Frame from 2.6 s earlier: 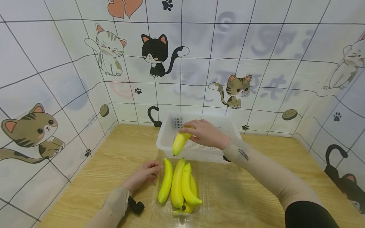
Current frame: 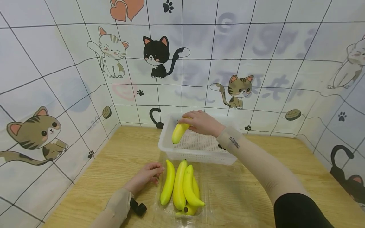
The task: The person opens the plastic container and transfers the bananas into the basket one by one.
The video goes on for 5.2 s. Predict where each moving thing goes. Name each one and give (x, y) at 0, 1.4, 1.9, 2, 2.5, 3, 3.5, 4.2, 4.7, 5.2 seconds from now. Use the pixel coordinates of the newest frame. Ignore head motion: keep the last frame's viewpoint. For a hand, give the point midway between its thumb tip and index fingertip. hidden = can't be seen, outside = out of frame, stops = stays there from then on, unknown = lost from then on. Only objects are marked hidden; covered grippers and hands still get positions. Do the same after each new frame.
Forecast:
yellow banana: (181, 130) (180, 128) (180, 129) (179, 129) (179, 129) (179, 131) (179, 131) (179, 131) (180, 133) (181, 138)
right hand: (186, 126) (186, 125) (185, 125) (184, 126) (184, 126) (184, 128) (184, 129) (184, 129) (184, 131) (185, 136)

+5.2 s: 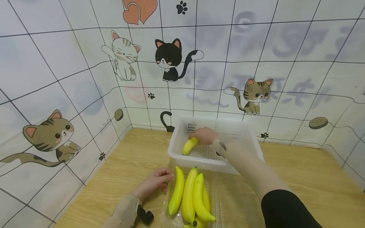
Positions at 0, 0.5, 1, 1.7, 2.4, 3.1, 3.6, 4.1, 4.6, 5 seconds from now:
right hand: (195, 141) (196, 142) (201, 145) (198, 146) (203, 140) (204, 144) (202, 176) (203, 201) stops

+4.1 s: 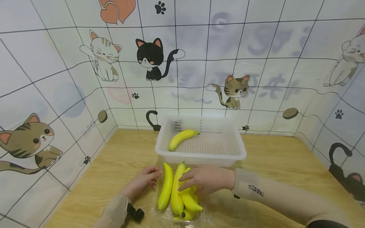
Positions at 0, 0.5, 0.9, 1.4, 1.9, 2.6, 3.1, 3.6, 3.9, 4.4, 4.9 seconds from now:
right hand: (189, 193) (189, 195) (188, 194) (186, 195) (187, 195) (186, 193) (185, 192) (185, 191) (184, 190) (184, 189) (182, 185)

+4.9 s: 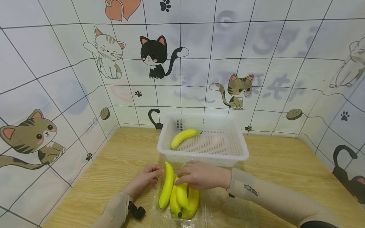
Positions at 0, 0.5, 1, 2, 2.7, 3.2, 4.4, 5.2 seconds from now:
small yellow banana: (182, 189) (180, 187) (180, 184) (179, 173) (182, 158) (185, 146) (184, 137) (185, 133)
right hand: (184, 184) (183, 181) (183, 179) (184, 168) (187, 154) (189, 143) (189, 135) (190, 131)

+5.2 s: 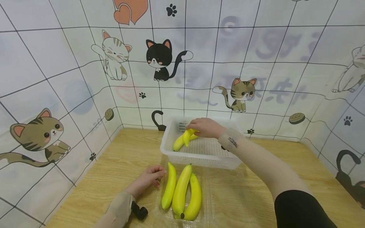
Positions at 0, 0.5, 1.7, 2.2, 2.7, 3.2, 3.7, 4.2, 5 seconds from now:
small yellow banana: (188, 134) (186, 136) (187, 141) (187, 142) (187, 143) (187, 141) (192, 141) stops
right hand: (193, 133) (191, 136) (191, 143) (190, 145) (191, 146) (195, 142) (197, 141) (202, 130) (193, 152)

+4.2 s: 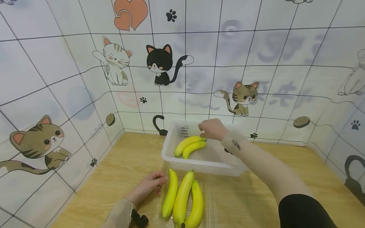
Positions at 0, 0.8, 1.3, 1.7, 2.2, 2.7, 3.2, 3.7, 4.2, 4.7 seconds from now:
right hand: (204, 135) (194, 158) (186, 189) (184, 199) (183, 200) (184, 201) (184, 201) (183, 199) stops

